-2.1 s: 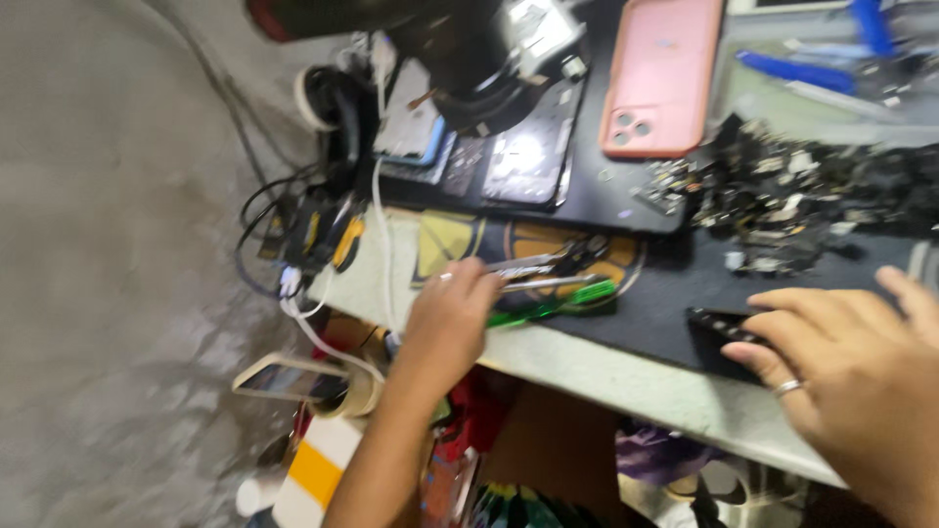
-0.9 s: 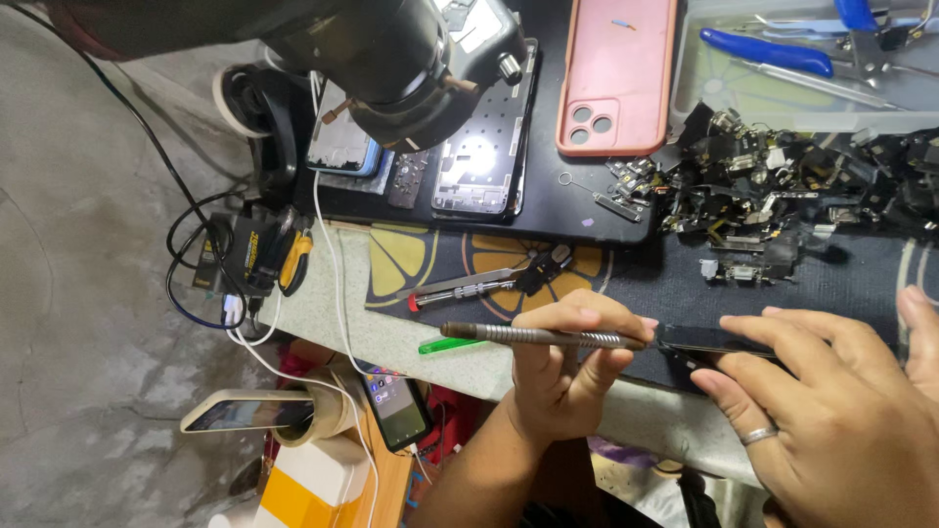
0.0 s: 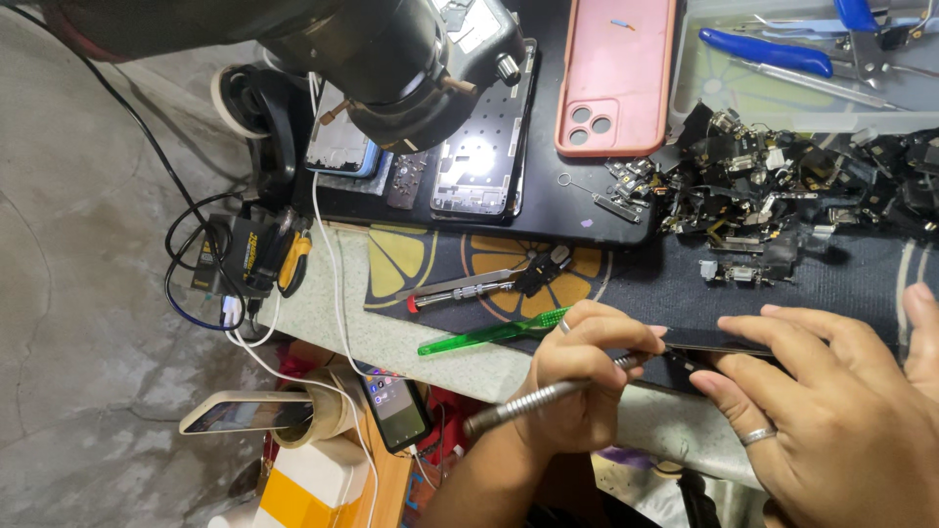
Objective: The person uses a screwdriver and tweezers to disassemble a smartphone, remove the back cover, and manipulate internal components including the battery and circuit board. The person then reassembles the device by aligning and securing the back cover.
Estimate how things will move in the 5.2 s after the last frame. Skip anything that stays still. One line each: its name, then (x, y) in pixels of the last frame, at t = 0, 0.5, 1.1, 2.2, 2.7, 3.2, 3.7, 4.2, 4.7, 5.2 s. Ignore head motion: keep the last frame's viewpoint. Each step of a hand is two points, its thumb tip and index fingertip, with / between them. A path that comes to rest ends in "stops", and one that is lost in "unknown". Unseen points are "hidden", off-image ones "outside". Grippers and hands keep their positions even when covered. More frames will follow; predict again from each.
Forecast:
metal precision craft knife: (558, 392) (559, 315) (557, 386) (560, 355) (551, 337) (551, 333) (561, 344) (580, 360) (558, 325) (563, 338)
black smartphone body with yellow sticker: (707, 362) (708, 364) (706, 362) (705, 366) (698, 371) (694, 375) stops
left hand: (638, 360)/(615, 376) (631, 346)/(611, 314) (636, 357)/(618, 362) (649, 355)/(625, 352) (642, 354)/(616, 347) (639, 353)/(615, 349) (644, 348)/(631, 350) (649, 356)/(638, 360) (631, 348)/(618, 330) (640, 352)/(623, 344)
right hand: (691, 379)/(728, 368) (693, 383)/(732, 378) (693, 384)/(729, 374) (695, 383)/(734, 372) (704, 389)/(726, 375) (700, 393)/(727, 386) (701, 396)/(734, 390) (716, 395)/(728, 376) (710, 402)/(729, 385) (697, 397)/(725, 381)

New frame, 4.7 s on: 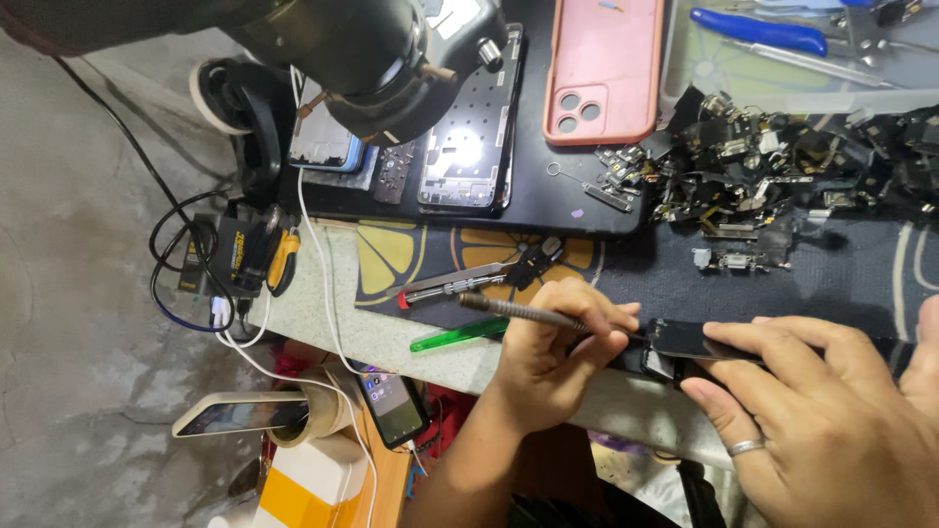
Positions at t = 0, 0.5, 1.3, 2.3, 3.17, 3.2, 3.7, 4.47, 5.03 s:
metal precision craft knife: (549, 317) (555, 330) (570, 365) (575, 339) (580, 344) (579, 344) (543, 342) (570, 307) (566, 311)
black smartphone body with yellow sticker: (687, 368) (693, 372) (704, 385) (737, 421) stops
smartphone display panel: (725, 343) (734, 342) (725, 336) (753, 315) (766, 347) (760, 352) (719, 281) (724, 269) (714, 276)
left hand: (623, 339)/(609, 321) (632, 342)/(614, 335) (632, 349)/(625, 352) (639, 335)/(623, 334) (647, 340)/(629, 338) (647, 340)/(628, 338) (582, 350)/(590, 350) (601, 330)/(599, 336) (597, 339)/(592, 347)
right hand: (705, 392)/(724, 374) (691, 387)/(720, 370) (691, 392)/(725, 361) (796, 349)/(748, 315) (817, 333)/(854, 333) (807, 333)/(846, 332) (763, 297)/(830, 184) (759, 288)/(798, 235) (825, 301)/(835, 220)

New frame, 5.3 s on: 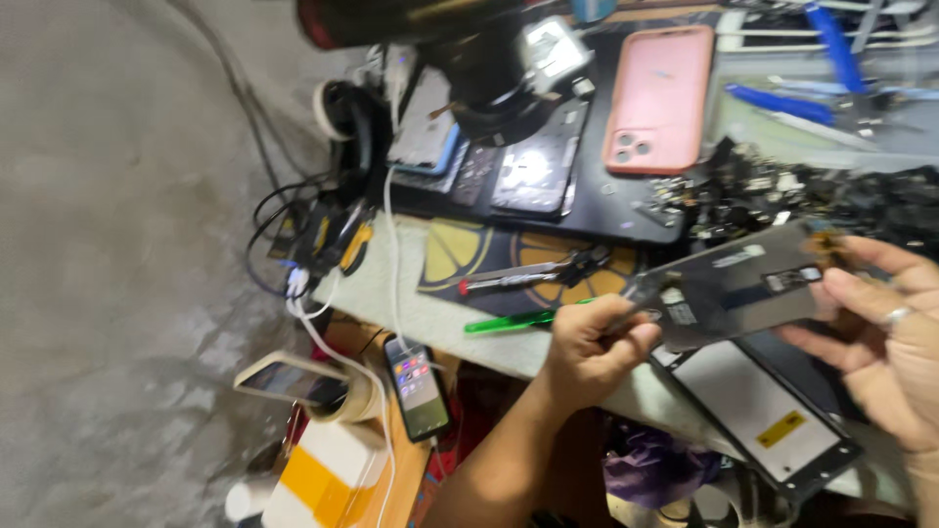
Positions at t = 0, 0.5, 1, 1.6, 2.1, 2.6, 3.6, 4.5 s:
metal precision craft knife: (624, 305) (671, 323) (668, 334) (666, 338) (671, 333) (671, 327) (593, 290) (644, 318)
black smartphone body with yellow sticker: (753, 411) (753, 411) (753, 411) (753, 411) (753, 411) (753, 411) (753, 411) (712, 373)
smartphone display panel: (737, 286) (918, 202) outside outside outside outside hidden hidden
left hand: (648, 331)/(641, 334) (674, 338)/(664, 340) (670, 348)/(664, 346) (663, 345)/(656, 344) (666, 344)/(661, 341) (673, 340)/(668, 337) (615, 311)/(636, 314) (679, 322)/(671, 300)
right hand: (845, 278)/(852, 248) (896, 285)/(916, 264) outside outside outside outside (734, 420)/(782, 344) (688, 408)/(716, 317)

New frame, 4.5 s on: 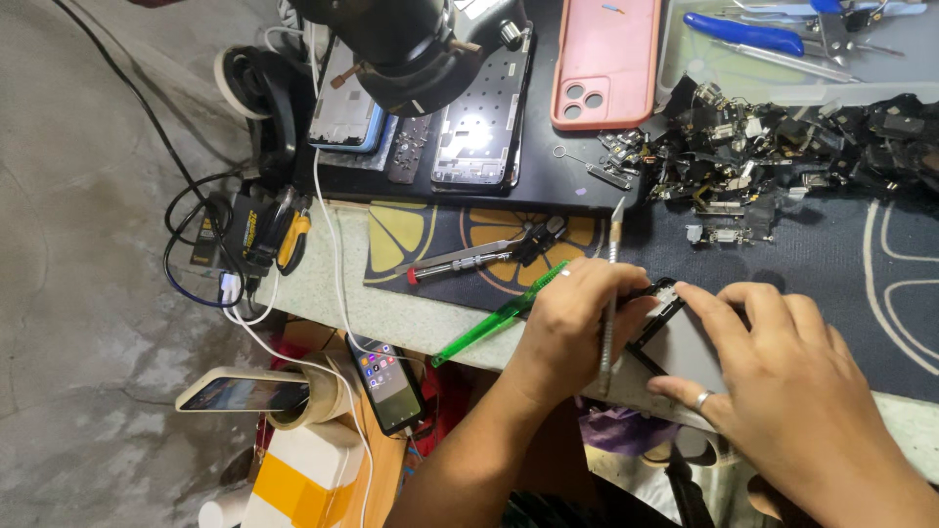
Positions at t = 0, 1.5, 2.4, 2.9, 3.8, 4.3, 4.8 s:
metal precision craft knife: (610, 301) (587, 325) (575, 328) (550, 325) (501, 309) (490, 302) (552, 330)
black smartphone body with yellow sticker: (690, 349) (693, 345) (730, 359) (730, 359) (730, 359) (730, 359) (712, 351)
green toothbrush: (502, 315) (502, 315) (502, 315) (502, 315) (507, 300) (514, 272) (494, 271)
left hand: (650, 301)/(639, 279) (623, 312)/(606, 312) (636, 324)/(601, 318) (603, 298)/(568, 299) (513, 317)/(518, 306) (501, 288)/(505, 283) (596, 318)/(596, 280)
right hand: (666, 389)/(691, 286) (667, 383)/(689, 282) (652, 349)/(652, 324) (632, 300)/(637, 293) (688, 268)/(686, 248) (813, 299)/(880, 342) (689, 405)/(685, 312)

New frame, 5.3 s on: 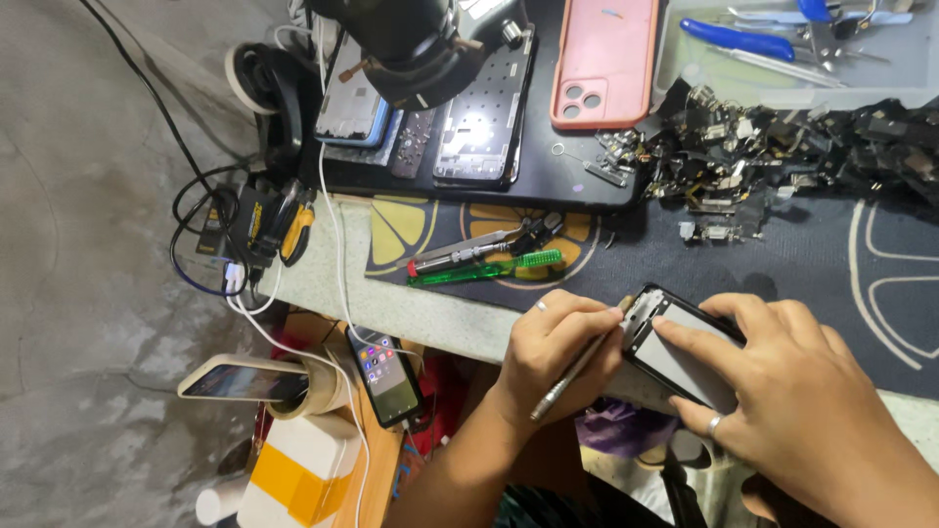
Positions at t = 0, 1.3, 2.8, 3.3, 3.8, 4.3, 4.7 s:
metal precision craft knife: (581, 361) (608, 377) stops
left hand: (620, 328)/(617, 313) (634, 340)/(635, 333) (633, 337)/(634, 330) (632, 339)/(632, 333) (637, 339)/(636, 332) (631, 336)/(629, 332) (639, 335)/(634, 331)

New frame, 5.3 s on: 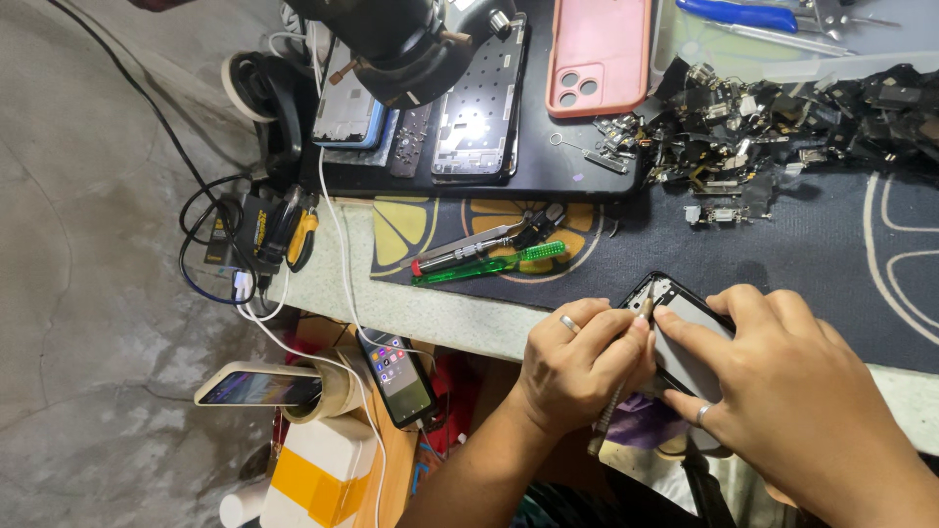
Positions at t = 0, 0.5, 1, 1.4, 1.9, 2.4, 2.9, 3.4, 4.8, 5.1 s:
metal precision craft knife: (621, 375) (612, 378) (611, 379) (605, 383) (604, 387) (598, 386) (597, 385) (599, 386) (572, 372) (590, 356)
black smartphone body with yellow sticker: (700, 352) (694, 353) (693, 354) (700, 350) (694, 365) (687, 367) (690, 371) (710, 376) (706, 340) (710, 340)
left hand: (645, 330)/(640, 322) (638, 329)/(632, 325) (639, 327)/(632, 323) (634, 331)/(628, 327) (627, 335)/(619, 331) (624, 333)/(615, 329) (622, 332)/(613, 330) (620, 333)/(614, 332) (613, 308)/(610, 297) (631, 307)/(631, 295)
right hand: (677, 402)/(670, 313) (673, 402)/(669, 313) (675, 402)/(669, 315) (678, 397)/(671, 312) (650, 300)/(647, 283) (664, 305)/(659, 291) (671, 291)/(661, 277) (712, 242)/(709, 253) (702, 394)/(697, 315) (689, 396)/(680, 318)

